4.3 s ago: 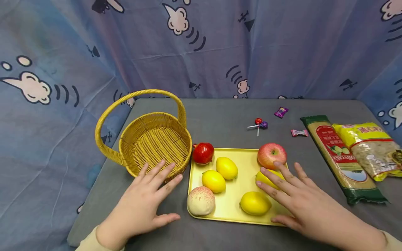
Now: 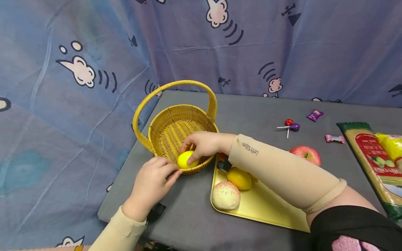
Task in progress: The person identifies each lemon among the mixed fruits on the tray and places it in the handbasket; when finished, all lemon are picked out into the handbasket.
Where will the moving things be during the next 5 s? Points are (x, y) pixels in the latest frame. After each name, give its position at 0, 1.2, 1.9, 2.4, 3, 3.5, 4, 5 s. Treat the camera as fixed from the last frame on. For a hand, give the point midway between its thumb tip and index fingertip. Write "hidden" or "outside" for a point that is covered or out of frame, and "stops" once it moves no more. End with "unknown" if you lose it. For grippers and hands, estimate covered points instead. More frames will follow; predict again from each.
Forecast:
right hand: (192, 159) (199, 149) (249, 155) (291, 166) (308, 174) (304, 179) (301, 183) (293, 189)

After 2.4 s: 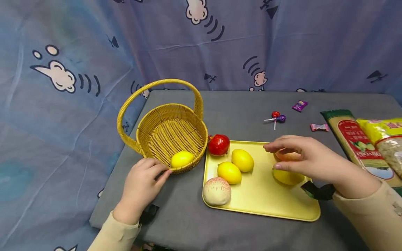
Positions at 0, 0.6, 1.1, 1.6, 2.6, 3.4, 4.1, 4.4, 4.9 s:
yellow lemon: (288, 174) (288, 174) (288, 174) (282, 176) (281, 177) (272, 169) (244, 155) (230, 150) (199, 144)
right hand: (275, 158) (292, 164) (289, 169) (287, 173) (280, 180) (273, 172) (250, 157) (236, 151) (209, 145)

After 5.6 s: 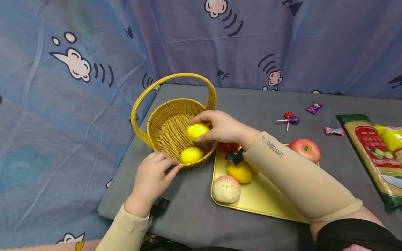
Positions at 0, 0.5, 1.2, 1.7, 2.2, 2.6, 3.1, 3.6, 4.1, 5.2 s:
yellow lemon: (199, 132) (200, 136) (200, 143) (200, 145) (198, 130) stops
right hand: (200, 132) (202, 138) (203, 146) (200, 145) (203, 141) (214, 143) (239, 149) (256, 155) stops

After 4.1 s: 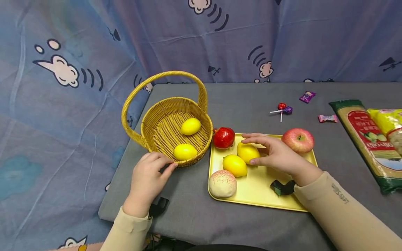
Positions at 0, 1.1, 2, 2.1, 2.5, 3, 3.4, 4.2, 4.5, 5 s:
yellow lemon: (248, 153) (249, 151) (233, 139) (230, 137) (212, 133) (182, 126) (165, 115) (163, 130) (166, 135) (169, 139)
right hand: (251, 152) (251, 151) (239, 140) (236, 139) (217, 135) (187, 127) (169, 114) (166, 130) (168, 135) (172, 139)

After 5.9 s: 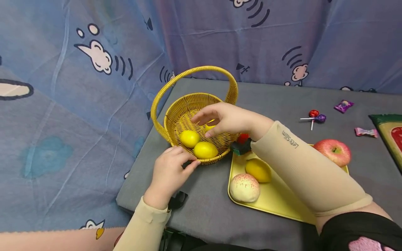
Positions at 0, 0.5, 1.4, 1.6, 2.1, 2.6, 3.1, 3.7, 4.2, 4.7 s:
yellow lemon: (258, 170) (258, 170) (258, 170) (258, 170) (259, 170) (261, 165) (247, 150) (225, 134) (219, 135) (217, 140)
right hand: (205, 129) (246, 146) (261, 171) (261, 173) (261, 172) (262, 167) (250, 153) (227, 136) (220, 137) (220, 143)

